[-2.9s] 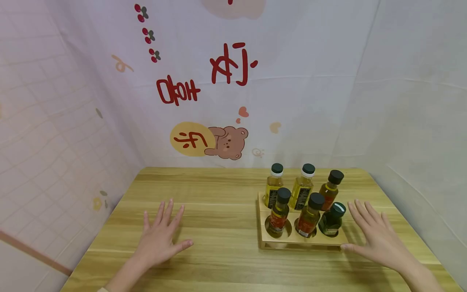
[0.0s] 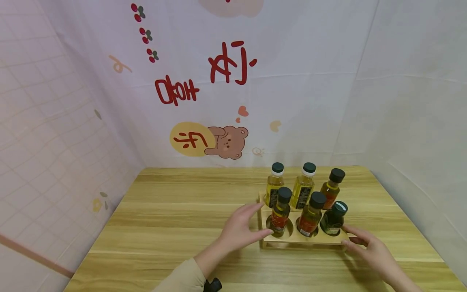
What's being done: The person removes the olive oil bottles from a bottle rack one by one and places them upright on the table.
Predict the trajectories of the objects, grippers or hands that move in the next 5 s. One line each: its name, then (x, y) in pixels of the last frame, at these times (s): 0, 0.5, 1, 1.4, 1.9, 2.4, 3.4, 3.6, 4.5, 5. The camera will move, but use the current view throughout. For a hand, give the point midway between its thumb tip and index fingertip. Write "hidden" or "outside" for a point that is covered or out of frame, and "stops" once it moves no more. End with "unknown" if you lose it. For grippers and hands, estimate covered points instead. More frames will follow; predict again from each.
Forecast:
olive oil bottle with red label: (279, 213) (279, 213) (280, 213) (280, 212) (275, 204) (248, 190) (201, 182) (196, 180) (189, 180) (190, 180)
left hand: (270, 217) (284, 205) (287, 196) (287, 197) (278, 187) (249, 173) (199, 166) (193, 165) (183, 163) (177, 167)

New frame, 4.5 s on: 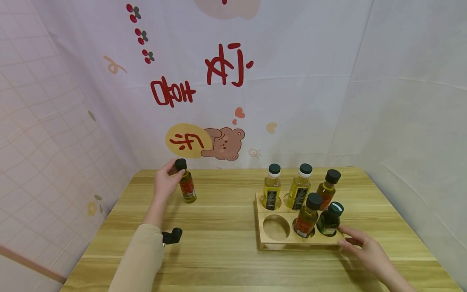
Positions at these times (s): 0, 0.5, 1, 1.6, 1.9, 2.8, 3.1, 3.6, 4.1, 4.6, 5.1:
left hand: (180, 165) (173, 169) (172, 182) (184, 194) (192, 199) (238, 214) (257, 216) (281, 215) (301, 208) (310, 205) (314, 202)

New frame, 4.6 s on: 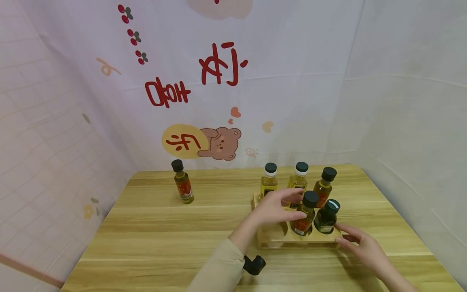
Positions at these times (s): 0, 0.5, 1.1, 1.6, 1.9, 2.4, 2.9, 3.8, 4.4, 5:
olive oil bottle with red label: (304, 214) (305, 214) (305, 214) (305, 214) (305, 211) (296, 207) (268, 202) (225, 198) (198, 201) (181, 198)
left hand: (306, 203) (311, 200) (314, 202) (314, 202) (313, 196) (301, 190) (271, 184) (224, 181) (195, 184) (175, 181)

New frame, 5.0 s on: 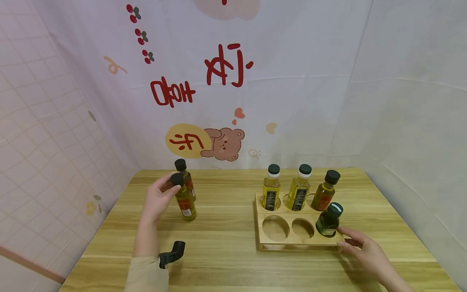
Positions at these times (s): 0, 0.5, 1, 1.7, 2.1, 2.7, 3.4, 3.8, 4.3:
left hand: (178, 180) (171, 179) (170, 180) (166, 182) (163, 188) (172, 197) (203, 206) (226, 211) (254, 217)

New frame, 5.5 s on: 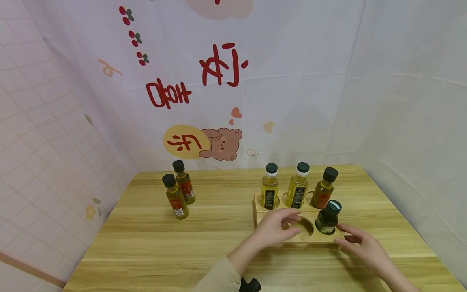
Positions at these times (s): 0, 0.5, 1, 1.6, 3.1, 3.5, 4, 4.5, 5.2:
short dark green oil bottle: (328, 217) (328, 217) (328, 217) (329, 217) (325, 212) (313, 212) (288, 207) (260, 202) (225, 209)
left hand: (303, 222) (322, 213) (336, 209) (339, 208) (332, 200) (318, 199) (292, 194) (261, 190) (224, 196)

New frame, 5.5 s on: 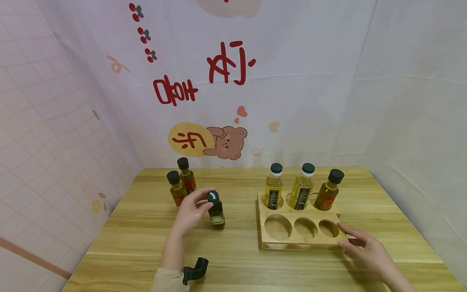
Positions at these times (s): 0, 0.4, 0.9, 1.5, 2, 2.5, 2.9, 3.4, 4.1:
short dark green oil bottle: (215, 209) (201, 211) (185, 213) (176, 215) (175, 215) stops
left hand: (214, 198) (197, 199) (181, 201) (172, 202) (170, 203) (166, 204) (165, 203) (164, 195) (200, 183)

